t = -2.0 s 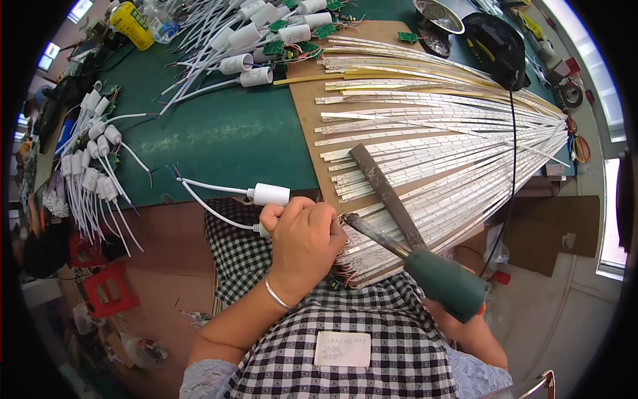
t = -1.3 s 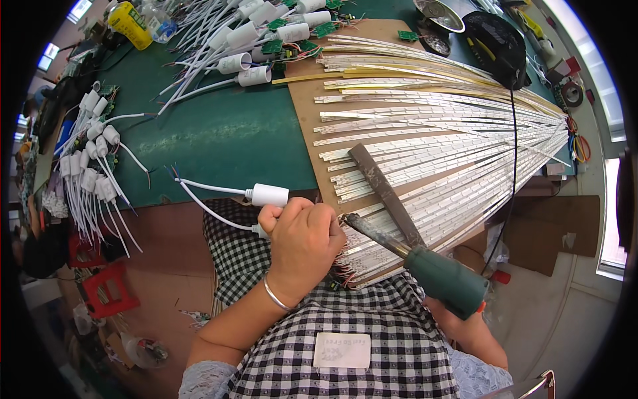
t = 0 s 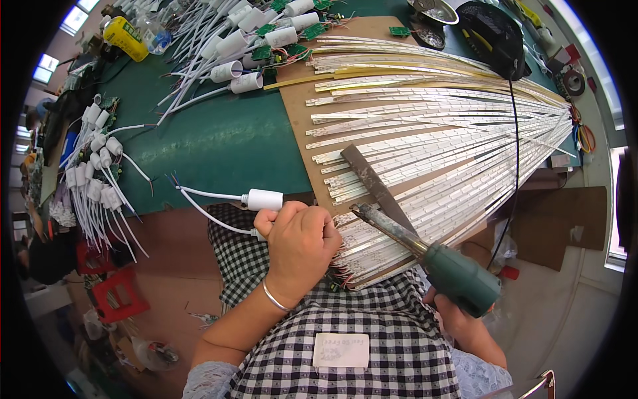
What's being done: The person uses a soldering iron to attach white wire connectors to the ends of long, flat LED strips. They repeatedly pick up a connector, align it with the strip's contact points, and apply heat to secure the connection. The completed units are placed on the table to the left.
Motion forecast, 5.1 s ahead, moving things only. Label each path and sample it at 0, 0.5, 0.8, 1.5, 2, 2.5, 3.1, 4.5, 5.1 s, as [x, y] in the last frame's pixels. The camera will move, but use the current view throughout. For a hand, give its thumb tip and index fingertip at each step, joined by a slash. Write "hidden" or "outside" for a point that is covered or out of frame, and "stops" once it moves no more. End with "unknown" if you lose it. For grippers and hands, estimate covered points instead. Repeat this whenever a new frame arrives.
green soldering gun: [451, 269] [448, 268] [447, 267] [445, 266] [442, 267] [436, 270] [432, 269] [441, 269] [441, 268]
right hand: [439, 297]/[433, 265] [428, 294]/[427, 274] [428, 293]/[427, 273] [425, 297]/[426, 275] [423, 299]/[426, 275] [422, 299]/[422, 280] [422, 299]/[422, 280] [429, 296]/[427, 277] [427, 298]/[426, 281]

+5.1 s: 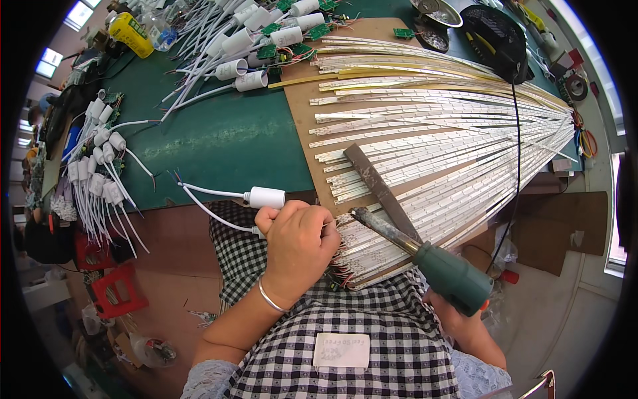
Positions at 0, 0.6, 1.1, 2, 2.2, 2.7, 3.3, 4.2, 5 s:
green soldering gun: [442, 269] [436, 270] [433, 269] [448, 268] [453, 265] [495, 236] [497, 234] [498, 226] [488, 230]
white connector with cable: [266, 198] [267, 198] [267, 198] [267, 198] [267, 198] [265, 195] [273, 225] [279, 211] [279, 211]
white connector with cable: [251, 81] [251, 81] [251, 81] [251, 81] [251, 81] [251, 81] [251, 81] [211, 134] [226, 148]
right hand: [427, 299]/[426, 281] [423, 297]/[421, 282] [424, 297]/[421, 279] [439, 289]/[434, 261] [438, 290]/[437, 258] [475, 267]/[478, 232] [478, 263]/[476, 235] [478, 256]/[477, 228] [471, 260]/[465, 234]

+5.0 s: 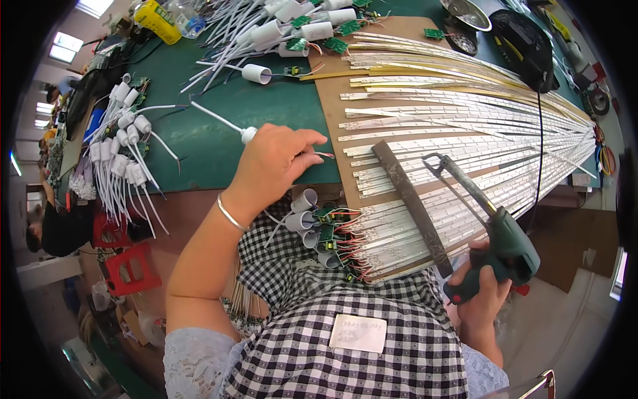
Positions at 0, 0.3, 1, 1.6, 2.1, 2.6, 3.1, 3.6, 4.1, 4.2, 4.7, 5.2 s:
green soldering gun: [505, 237] [499, 242] [409, 192] [406, 184] [405, 186] [426, 194] [477, 251] [470, 254] [466, 263] [465, 263] [446, 278] [439, 273]
white connector with cable: [255, 137] [269, 151] [307, 189] [302, 190] [301, 194] [281, 176] [274, 180] [270, 179] [273, 196] stops
left hand: [314, 159]/[315, 148] [326, 185]/[326, 178] [355, 233]/[357, 227] [356, 233]/[354, 220] [354, 240]/[353, 230] [345, 213]/[349, 208] [344, 206]/[346, 201] [345, 205]/[344, 201] [347, 206]/[343, 201] [348, 205]/[344, 201] [351, 202]/[346, 202] [350, 199]/[347, 201]
right hand: [487, 266]/[483, 239] [475, 274]/[461, 244] [374, 238]/[379, 218] [375, 234]/[380, 216] [372, 238]/[375, 217] [390, 242]/[392, 229] [439, 285]/[448, 257] [435, 287]/[447, 257] [436, 293]/[440, 270] [434, 293]/[437, 271] [427, 307]/[434, 271] [418, 299]/[430, 266]

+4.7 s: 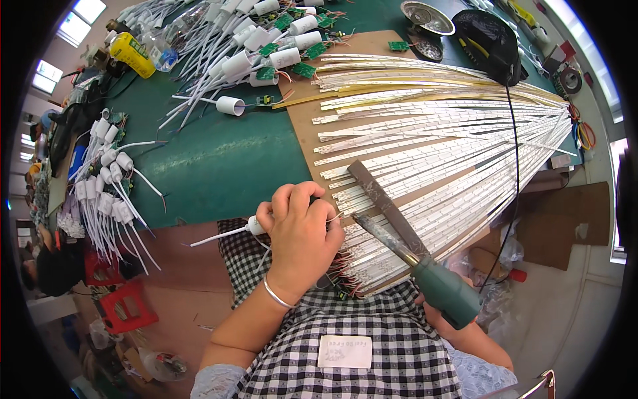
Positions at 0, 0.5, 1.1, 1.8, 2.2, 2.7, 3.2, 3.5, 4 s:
green soldering gun: [437, 281] [429, 278] [426, 277] [448, 280] [451, 273] [452, 273] [447, 275] [445, 275] [439, 277]
left hand: [333, 222]/[328, 223] [332, 220]/[329, 222] [331, 221]/[329, 221] [332, 221]/[328, 221] [331, 221]/[328, 221] [328, 226]/[326, 224] [324, 235]/[325, 229] [322, 233]/[319, 227] [332, 229]/[332, 230]
right hand: [422, 312]/[423, 276] [413, 305]/[419, 272] [413, 303]/[418, 270] [423, 300]/[425, 274] [432, 295]/[434, 270] [432, 299]/[431, 269] [429, 297]/[428, 277] [427, 298]/[424, 278] [421, 302]/[421, 278]

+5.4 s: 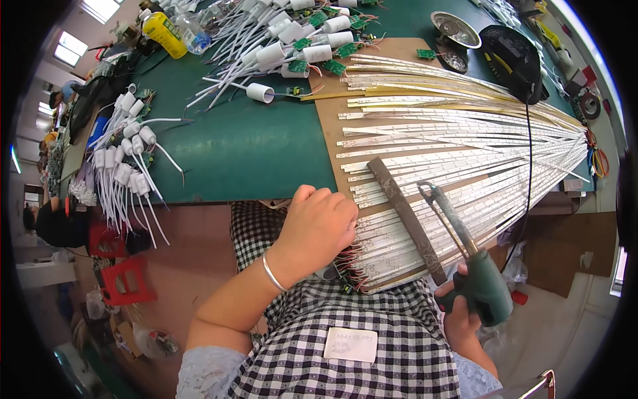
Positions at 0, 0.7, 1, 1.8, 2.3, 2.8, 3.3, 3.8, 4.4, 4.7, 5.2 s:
green soldering gun: [483, 277] [484, 276] [486, 273] [485, 273] [459, 285] [443, 284] [434, 282] [443, 280] [437, 280] [433, 278] [444, 279]
white connector with cable: [260, 93] [260, 93] [260, 93] [277, 127] [297, 173] stops
left hand: [347, 222]/[347, 222] [348, 223]/[349, 219] [336, 153]/[328, 146] [324, 158]/[324, 150] [344, 221]/[348, 218] [345, 220]/[353, 214] stops
right hand: [451, 298]/[464, 267] [453, 295]/[465, 264] [454, 295]/[464, 264] [456, 292]/[466, 262] [436, 304]/[436, 281] [422, 307]/[425, 280] [415, 306]/[422, 278] [421, 303]/[423, 281] [418, 305]/[422, 282] [416, 306]/[422, 278] [424, 301]/[424, 285]

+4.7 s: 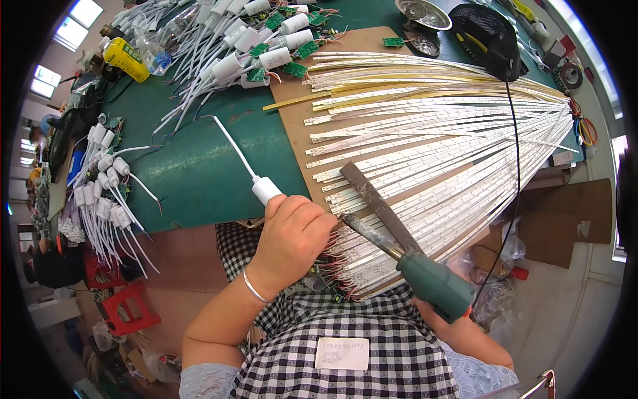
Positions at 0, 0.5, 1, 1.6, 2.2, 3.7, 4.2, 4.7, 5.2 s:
green soldering gun: [426, 276] [438, 276] [437, 274] [437, 272] [437, 272] [439, 277] [444, 275] [437, 279] [434, 280]
right hand: [412, 306]/[415, 278] [419, 301]/[418, 285] [419, 301]/[418, 283] [429, 296]/[425, 268] [428, 295]/[428, 265] [417, 305]/[417, 279] [420, 302]/[421, 283] [419, 303]/[417, 286] [416, 307]/[416, 286]

